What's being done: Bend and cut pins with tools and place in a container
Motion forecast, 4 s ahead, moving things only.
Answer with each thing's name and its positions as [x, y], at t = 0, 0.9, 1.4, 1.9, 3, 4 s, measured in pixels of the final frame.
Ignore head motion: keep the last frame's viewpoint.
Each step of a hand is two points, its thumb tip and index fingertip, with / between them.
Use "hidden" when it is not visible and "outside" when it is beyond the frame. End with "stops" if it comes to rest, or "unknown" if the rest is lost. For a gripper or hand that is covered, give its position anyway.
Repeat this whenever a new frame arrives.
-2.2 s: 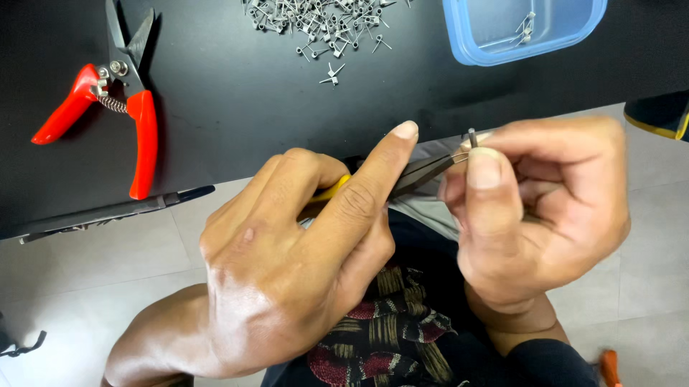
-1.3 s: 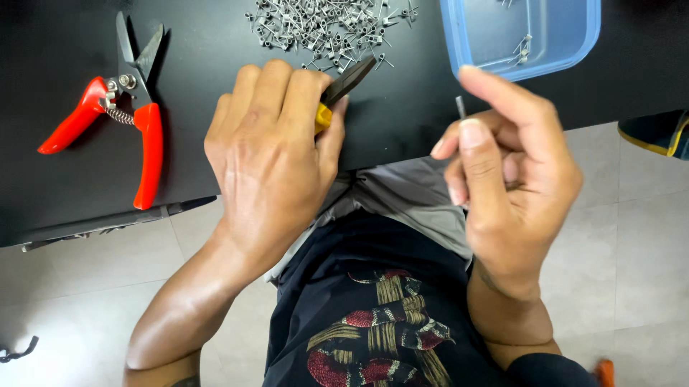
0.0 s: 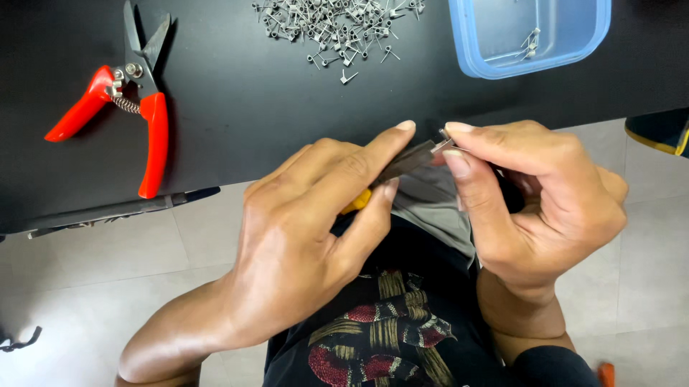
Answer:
yellow-handled pliers: [377, 181] [387, 207] [375, 204] [386, 206] [337, 152] [353, 169]
black-handled metal rod tool: [490, 172] [475, 207] [473, 202] [468, 211] [511, 167] [436, 184]
small coiled wire pin: [445, 144] [467, 173] [462, 155] [455, 177] [507, 135] hidden
small coiled wire pin: [346, 78] [346, 78] [346, 78] [346, 78] [346, 78] [407, 152]
left hand: [389, 180]/[403, 130] [382, 202]/[407, 162] [364, 192]/[392, 152] [375, 193]/[410, 160] [338, 143]/[347, 108] [396, 155]/[387, 143]
right hand: [454, 138]/[468, 132] [484, 173]/[479, 169] [492, 170]/[472, 157] [473, 178]/[468, 178] [530, 126]/[527, 142] [427, 165]/[421, 146]

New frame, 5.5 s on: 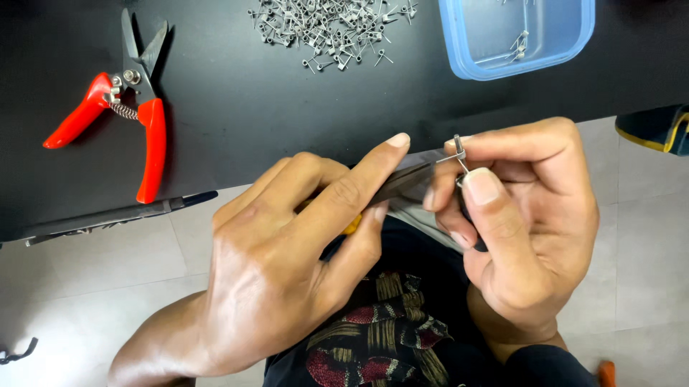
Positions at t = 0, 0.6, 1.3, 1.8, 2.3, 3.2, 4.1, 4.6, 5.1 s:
yellow-handled pliers: [371, 196] [389, 202] [373, 196] [296, 93] [343, 68] [318, 181] [347, 179] [362, 195] [355, 192]
black-handled metal rod tool: [468, 196] [475, 208] [475, 196] [513, 131] [438, 143] [395, 191] [456, 170] [461, 188] [455, 178]
small coiled wire pin: [460, 156] [466, 175] [468, 173] hidden hidden hidden hidden hidden hidden
small coiled wire pin: hidden hidden hidden hidden hidden [352, 141] [409, 140] [429, 150] [444, 143]
left hand: [372, 189]/[396, 147] [377, 183]/[420, 157] [354, 176]/[405, 146] [305, 89]/[310, 73] [323, 81]/[348, 33] [321, 146]/[333, 144] [349, 180]/[365, 127] [358, 190]/[377, 149] [359, 186]/[376, 141]
right hand: [477, 176]/[471, 158] [484, 176]/[473, 181] [489, 159]/[492, 168] [527, 96]/[536, 45] [431, 123]/[416, 98] [388, 160]/[349, 126] [418, 140]/[426, 129] [439, 158]/[451, 139] [453, 165]/[454, 140]

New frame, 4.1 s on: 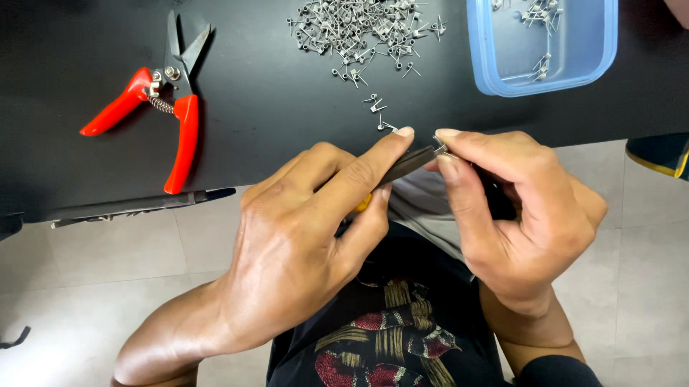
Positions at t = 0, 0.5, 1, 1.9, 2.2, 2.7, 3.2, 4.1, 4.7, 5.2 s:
yellow-handled pliers: [379, 183] [393, 199] [387, 196] [404, 208] [398, 186] [361, 166] [364, 137] [357, 187] [393, 183] [409, 208]
black-handled metal rod tool: [484, 181] [489, 197] [484, 188] [498, 208] [488, 177] [533, 154] [459, 173] [452, 218] [503, 189] [494, 211]
small coiled wire pin: [441, 149] [461, 160] [475, 154] [488, 177] [478, 160] [531, 117] hidden hidden hidden hidden
small coiled wire pin: [381, 125] [381, 125] [381, 125] [381, 125] [381, 125] [381, 125] [393, 145] [418, 189] [457, 149] [486, 175]
left hand: [380, 184]/[401, 134] [388, 195]/[412, 156] [389, 191]/[412, 148] [387, 186]/[436, 165] [374, 163]/[426, 135] [364, 154]/[383, 123] [386, 128]/[379, 123] [408, 185]/[408, 175] [385, 176]/[416, 132] [402, 200]/[432, 164]
right hand: [449, 150]/[457, 140] [470, 167]/[481, 151] [483, 175]/[484, 152] [500, 164]/[481, 185] [495, 156]/[502, 156] [556, 115]/[549, 128] [451, 152]/[437, 137] [437, 188]/[411, 168] [470, 155]/[483, 147] [502, 180]/[503, 174]

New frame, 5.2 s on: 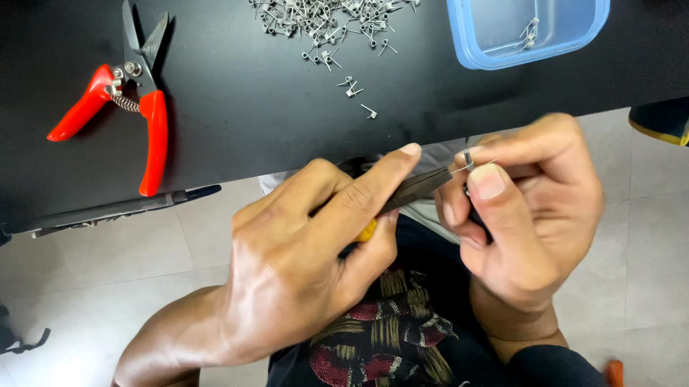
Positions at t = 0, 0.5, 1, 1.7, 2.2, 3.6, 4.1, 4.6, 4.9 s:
yellow-handled pliers: [385, 204] [370, 201] [387, 199] [377, 213] [376, 196] [384, 119] [385, 120] [349, 153] [340, 154]
black-handled metal rod tool: [475, 204] [483, 194] [469, 207] [484, 213] [479, 181] [472, 175] [467, 178] [448, 192] [445, 191]
small coiled wire pin: [468, 164] [475, 147] [463, 171] [475, 181] [467, 166] hidden hidden hidden hidden
small coiled wire pin: [371, 113] [371, 113] [371, 113] [371, 113] [371, 113] hidden hidden [412, 168] [407, 173]
left hand: [379, 196]/[406, 157] [371, 193]/[393, 154] [371, 180]/[412, 149] [365, 189]/[404, 165] [351, 172]/[400, 142] [374, 117]/[385, 106] [412, 106]/[411, 103] [400, 165]/[409, 158] [392, 166]/[403, 164]
right hand: [481, 170]/[483, 163] [501, 167]/[484, 147] [482, 174]/[482, 169] [488, 168]/[469, 183] [490, 163]/[500, 166] [469, 131]/[450, 105] [459, 146]/[441, 134] [426, 172]/[435, 163] [427, 183]/[441, 160]

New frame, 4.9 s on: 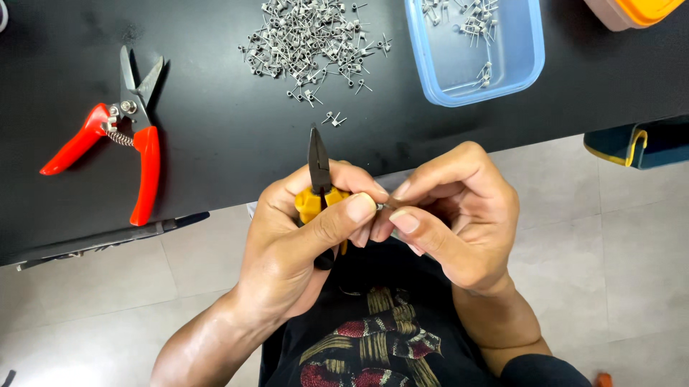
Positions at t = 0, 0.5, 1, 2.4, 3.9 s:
yellow-handled pliers: [321, 191] [330, 188] [356, 202] [373, 217] [330, 129]
black-handled metal rod tool: [415, 220] [467, 185] [459, 198] [445, 222] [431, 168]
small coiled wire pin: [381, 205] [420, 141] [410, 162] [434, 191] hidden
left hand: [366, 201]/[376, 199] [356, 194]/[360, 160] [355, 200]/[367, 155] [346, 199]/[391, 172] [321, 132]/[323, 124]
right hand: [398, 214]/[411, 192] [432, 143]/[430, 135] [425, 169]/[435, 150] [452, 190]/[451, 188] [424, 146]/[414, 113]

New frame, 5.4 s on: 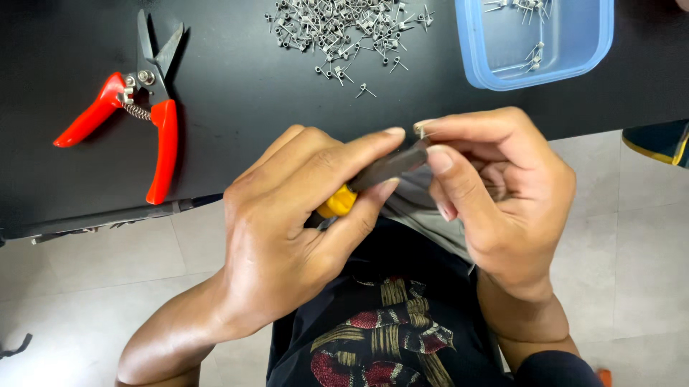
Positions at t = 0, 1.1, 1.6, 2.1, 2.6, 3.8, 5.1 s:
yellow-handled pliers: [355, 187] [391, 208] [384, 202] [404, 202] [400, 195] [355, 122] [409, 182]
black-handled metal rod tool: [447, 177] [472, 200] [485, 197] [486, 210] [497, 204] [451, 183] [522, 185]
small coiled wire pin: [422, 133] [467, 172] [484, 153] [483, 173] [494, 170] hidden hidden
small coiled wire pin: [364, 88] [364, 88] [364, 88] [364, 88] [364, 88] hidden [483, 141]
left hand: [391, 178]/[392, 137] [379, 200]/[409, 159] [371, 190]/[407, 154] [378, 178]/[434, 151] [374, 175]/[428, 150] [398, 120]/[397, 118] [397, 171]/[434, 129]
right hand: [435, 148]/[434, 135] [483, 175]/[485, 165] [506, 169]/[484, 154] [497, 176]/[492, 174] [503, 160]/[491, 168] [439, 145]/[411, 119] [485, 152]/[505, 142]

